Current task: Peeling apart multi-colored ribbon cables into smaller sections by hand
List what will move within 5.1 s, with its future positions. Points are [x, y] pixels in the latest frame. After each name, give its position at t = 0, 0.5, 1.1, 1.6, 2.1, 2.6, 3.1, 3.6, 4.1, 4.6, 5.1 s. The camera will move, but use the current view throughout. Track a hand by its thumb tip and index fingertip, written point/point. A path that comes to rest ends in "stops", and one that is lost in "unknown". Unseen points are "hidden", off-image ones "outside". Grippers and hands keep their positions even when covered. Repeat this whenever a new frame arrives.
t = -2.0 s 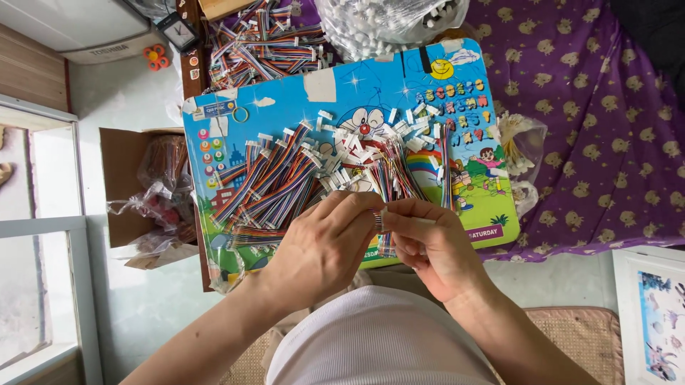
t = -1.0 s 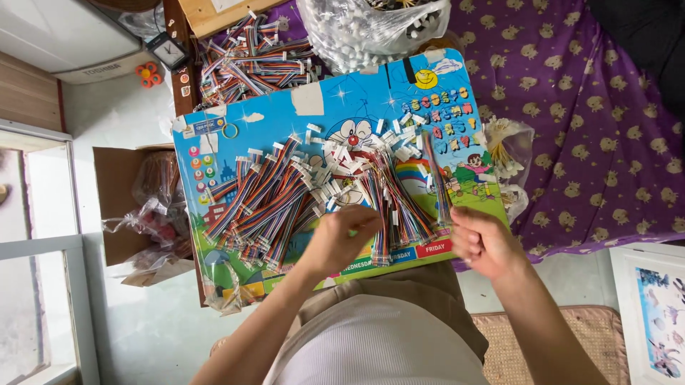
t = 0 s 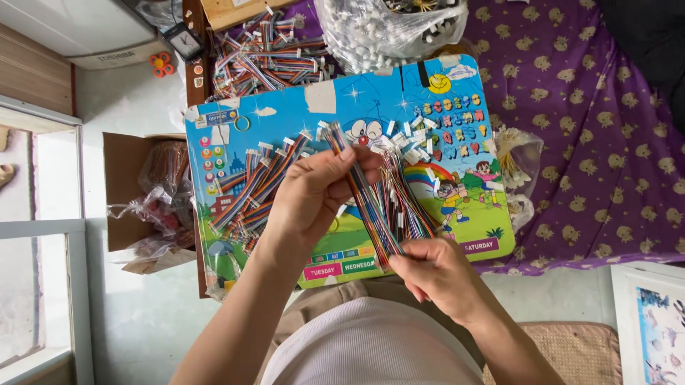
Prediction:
multi-colored ribbon cable: [362, 198] [370, 241] [379, 207] [374, 204] [375, 237] [348, 241] [311, 262] [311, 257] [307, 255] stops
left hand: [351, 155]/[369, 155] [412, 213]/[394, 240] [409, 210]/[412, 211] [382, 207]/[389, 214] [389, 248]/[397, 254] [370, 246]/[378, 252] [367, 250]/[375, 253] stops
right hand: [390, 263]/[418, 291] [404, 188]/[392, 198] [404, 182]/[398, 189] [419, 206]/[402, 186] [391, 208]/[382, 196] [387, 229]/[376, 230] [389, 238]/[377, 230] stops

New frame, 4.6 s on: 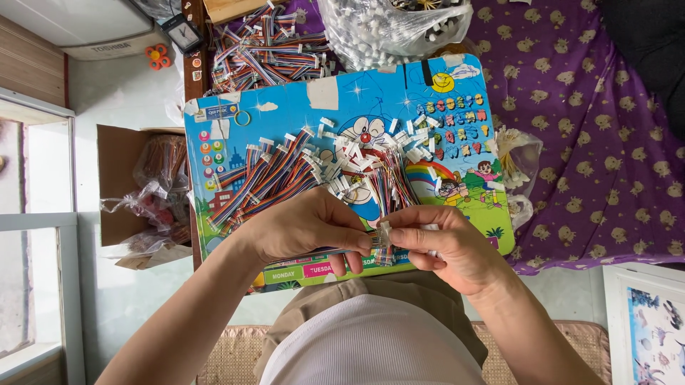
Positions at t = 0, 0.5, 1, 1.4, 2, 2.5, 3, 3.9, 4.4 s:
multi-colored ribbon cable: [317, 251] [317, 250] [318, 252] [319, 251] [319, 251] [318, 249] [315, 248] [331, 241] [324, 257]
left hand: [370, 248]/[376, 252] [371, 246]/[376, 249] [373, 251]/[375, 252] [375, 250]/[378, 252] [373, 252]/[375, 253] [373, 248]/[375, 251] [371, 243]/[369, 251] [363, 215]/[371, 231] [367, 219]/[372, 230]
right hand: [390, 235]/[377, 224] [390, 235]/[378, 225] [387, 241]/[379, 231] [388, 238]/[383, 233] [386, 239]/[381, 234] [384, 240]/[381, 236] [377, 240]/[377, 235] [385, 226]/[381, 220] [390, 230]/[380, 219]

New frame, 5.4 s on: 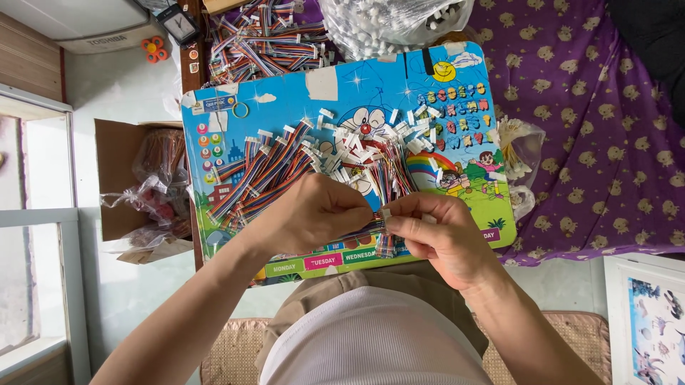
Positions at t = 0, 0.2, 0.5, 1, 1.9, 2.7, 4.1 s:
multi-colored ribbon cable: [326, 240] [328, 236] [326, 240] [326, 233] [323, 220] [317, 214] [296, 205]
left hand: [368, 209]/[359, 234] [372, 209]/[365, 238] [369, 209]/[370, 234] [384, 225]/[381, 246] [372, 216]/[366, 229] [378, 216]/[368, 220] [357, 201]/[354, 198]
right hand: [389, 224]/[383, 215] [391, 222]/[385, 212] [387, 221]/[378, 214] [397, 221]/[390, 212] [387, 217]/[384, 207] [390, 215]/[382, 207] [416, 228]/[433, 220]

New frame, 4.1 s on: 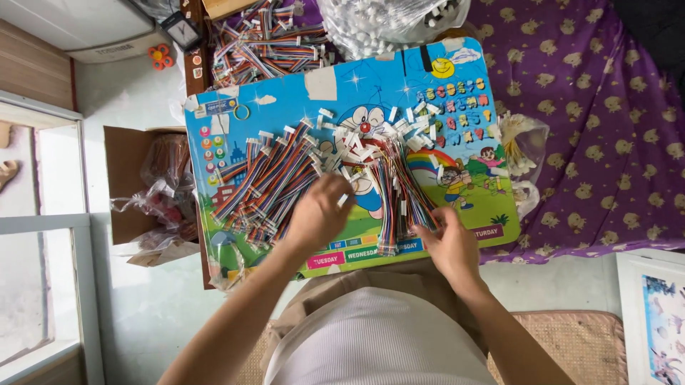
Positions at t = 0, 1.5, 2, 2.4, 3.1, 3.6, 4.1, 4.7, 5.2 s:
multi-colored ribbon cable: [415, 198] [377, 164] [362, 172] [359, 203] [367, 250] [373, 253] [369, 250] [368, 248] [363, 244]
left hand: [355, 200]/[351, 197] [410, 230]/[413, 241] [380, 186]/[392, 193] [343, 147]/[363, 155] [403, 215]/[384, 243] [416, 221]/[404, 246] [418, 215]/[408, 238] [418, 212]/[389, 246] [405, 213]/[386, 241]
right hand: [415, 226]/[432, 218] [396, 236]/[405, 256] [388, 232]/[398, 259] [381, 271]/[418, 290] [401, 185]/[392, 196] [404, 179]/[410, 189] [416, 174]/[420, 216] [409, 167]/[402, 193] [408, 170]/[413, 210]

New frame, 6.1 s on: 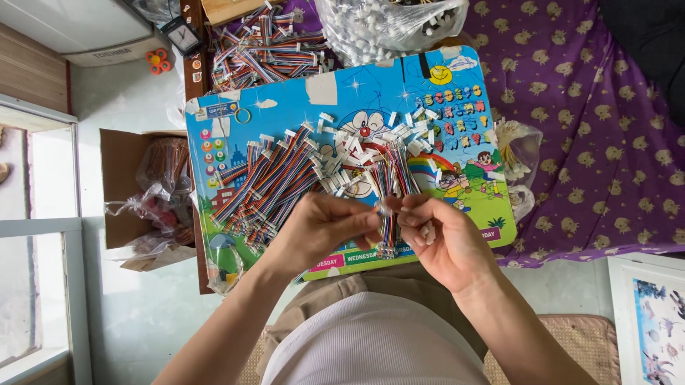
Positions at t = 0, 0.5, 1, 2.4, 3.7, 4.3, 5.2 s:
multi-colored ribbon cable: [383, 219] [390, 245] [370, 248] [317, 251] [320, 245] [327, 242] [326, 223]
small white plastic connector: hidden [389, 231] [390, 235] [387, 234] [383, 227] [387, 225] [393, 213]
left hand: [381, 220]/[386, 226] [398, 258]/[398, 265] [391, 258]/[399, 258] [373, 246]/[377, 246] [376, 236]/[375, 244] [358, 215]/[363, 226] [364, 199]/[381, 194]
right hand: [411, 210]/[403, 197] [395, 232]/[387, 225] [396, 245]/[386, 237] [394, 237]/[384, 229] [385, 232]/[381, 226] [390, 229]/[378, 221] [400, 219]/[389, 212]

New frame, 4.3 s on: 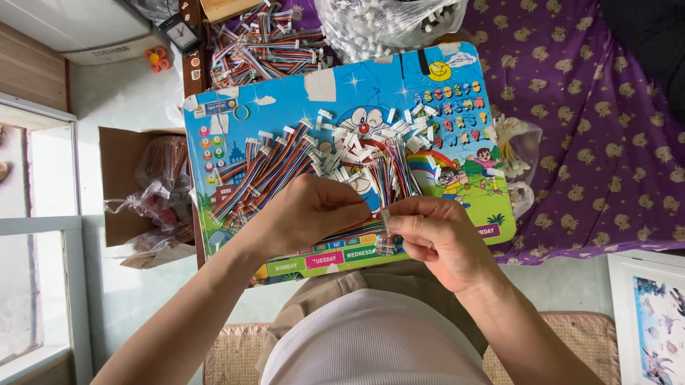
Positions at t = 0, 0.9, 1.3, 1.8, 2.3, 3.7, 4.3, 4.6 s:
multi-colored ribbon cable: [326, 236] [325, 217] [317, 221] [318, 223] [318, 222] [309, 223] stops
left hand: [357, 210]/[362, 221] [362, 193]/[380, 188] [373, 203]/[366, 206] [376, 204]/[364, 212] [378, 203]/[366, 209] [370, 216]/[371, 227] [365, 216]/[365, 238] [366, 221]/[360, 242]
right hand: [389, 223]/[377, 215] [399, 213]/[388, 207] [399, 218]/[390, 209] [400, 220]/[391, 208] [399, 220]/[389, 209] [380, 229]/[378, 220] [381, 222]/[379, 211] [382, 219]/[376, 210]

